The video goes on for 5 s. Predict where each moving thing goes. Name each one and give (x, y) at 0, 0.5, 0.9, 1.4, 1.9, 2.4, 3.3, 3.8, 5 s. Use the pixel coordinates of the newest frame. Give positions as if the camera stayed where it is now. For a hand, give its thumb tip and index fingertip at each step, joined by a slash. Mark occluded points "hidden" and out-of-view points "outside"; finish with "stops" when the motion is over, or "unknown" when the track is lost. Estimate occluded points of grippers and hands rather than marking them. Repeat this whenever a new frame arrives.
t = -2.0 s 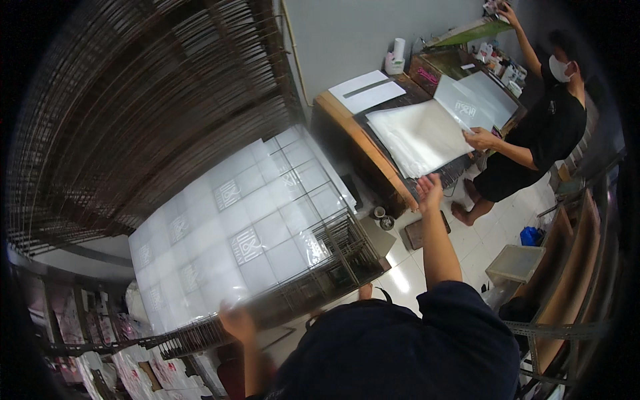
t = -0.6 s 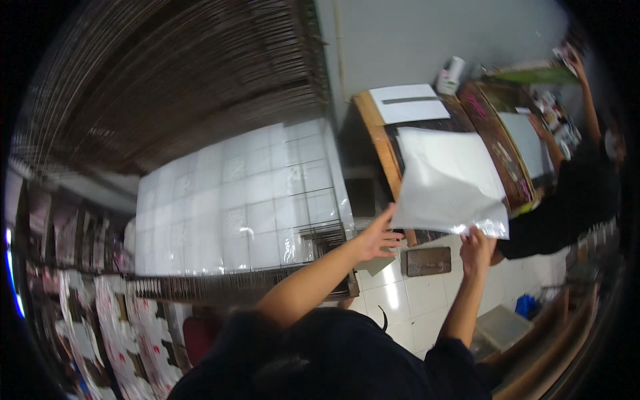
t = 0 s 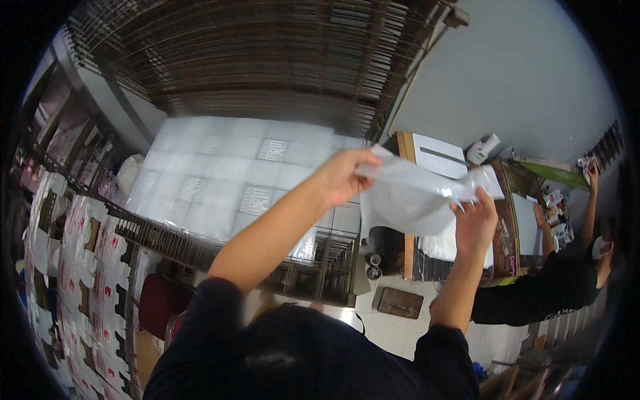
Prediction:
translucent plastic bag with white logo: (415, 195) (348, 160) (326, 182) (326, 177) stops
wire drying rack shelf: (265, 50) (265, 50) (265, 50) (265, 50) (265, 50) (265, 50) (268, 53) (257, 109) (247, 193)
left hand: (374, 159)/(382, 155) (299, 176)/(305, 156) (292, 214)/(287, 201) (288, 209)/(285, 204) (278, 208)/(274, 204) (242, 209)/(238, 207) outside (179, 131)/(174, 128) (237, 288)/(234, 284)
right hand: (483, 192)/(479, 185) (416, 206)/(421, 197) (365, 234)/(380, 227) (370, 228)/(373, 225) (371, 229)/(373, 226) (369, 229)/(373, 225) (435, 287)/(436, 285) (469, 256)/(474, 245) (468, 272)/(457, 271)

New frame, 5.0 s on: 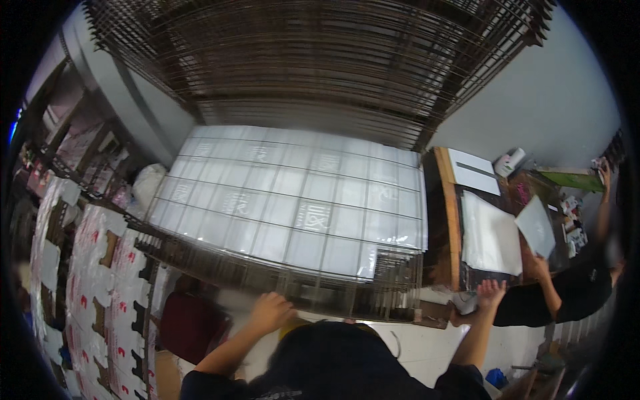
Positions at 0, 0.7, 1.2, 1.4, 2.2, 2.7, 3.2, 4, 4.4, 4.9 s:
translucent plastic bag with white logo: (535, 226) (492, 238) (487, 240) (501, 247) (192, 172) (135, 154) (190, 149) (210, 152) (212, 153) (215, 150)
left hand: (294, 312)/(290, 308) (290, 314)/(290, 304) (284, 292)/(283, 283) (298, 290)/(296, 278) (223, 300)/(220, 286) (121, 232)/(152, 200) (178, 181)/(174, 181) (187, 176)/(172, 177) (184, 175)/(177, 174) (178, 176)/(164, 173)
right hand: (505, 280)/(494, 280) (495, 284)/(483, 279) (502, 268)/(501, 267) (529, 259)/(531, 255) (164, 167)/(147, 167) (134, 115)/(131, 104) (234, 164)/(235, 149) (252, 165)/(255, 157) (251, 166)/(255, 159) (248, 159)/(254, 153)

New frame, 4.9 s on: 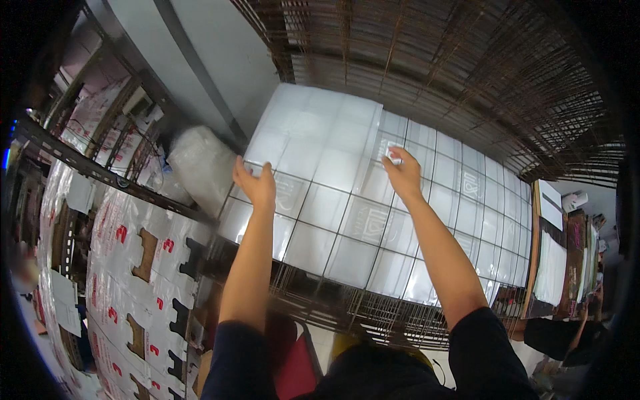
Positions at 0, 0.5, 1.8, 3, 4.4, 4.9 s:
translucent plastic bag with white logo: hidden hidden hidden (558, 286) (588, 330) (579, 348)
left hand: (267, 165)/(241, 157) (356, 300)/(349, 285) (454, 356)/(453, 338) (371, 340)/(361, 330) (545, 294)/(530, 313) (533, 307)/(531, 309)
right hand: (384, 160)/(390, 151) (509, 248)/(511, 239) (526, 313)/(538, 298) (520, 306)/(526, 300) unknown

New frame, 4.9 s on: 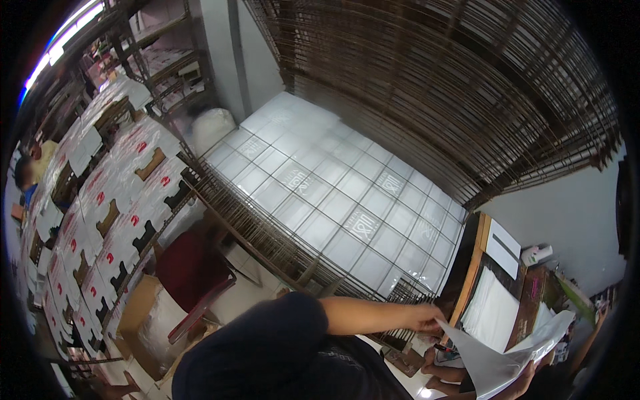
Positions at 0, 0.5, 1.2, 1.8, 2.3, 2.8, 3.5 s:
translucent plastic bag with white logo: (500, 360) (382, 176) (336, 159) (342, 152) stops
left hand: (445, 314)/(443, 317) (312, 119)/(319, 121) (237, 175)/(229, 170) (207, 253)/(204, 250) (212, 256)/(210, 254) (213, 255)/(211, 252) (218, 244)/(215, 237)
right hand: (534, 356)/(530, 341) (455, 201)/(461, 182) (376, 192)/(388, 179) (380, 183)/(386, 174) (381, 183)/(387, 175) (380, 183)/(385, 176) (419, 209)/(426, 205)

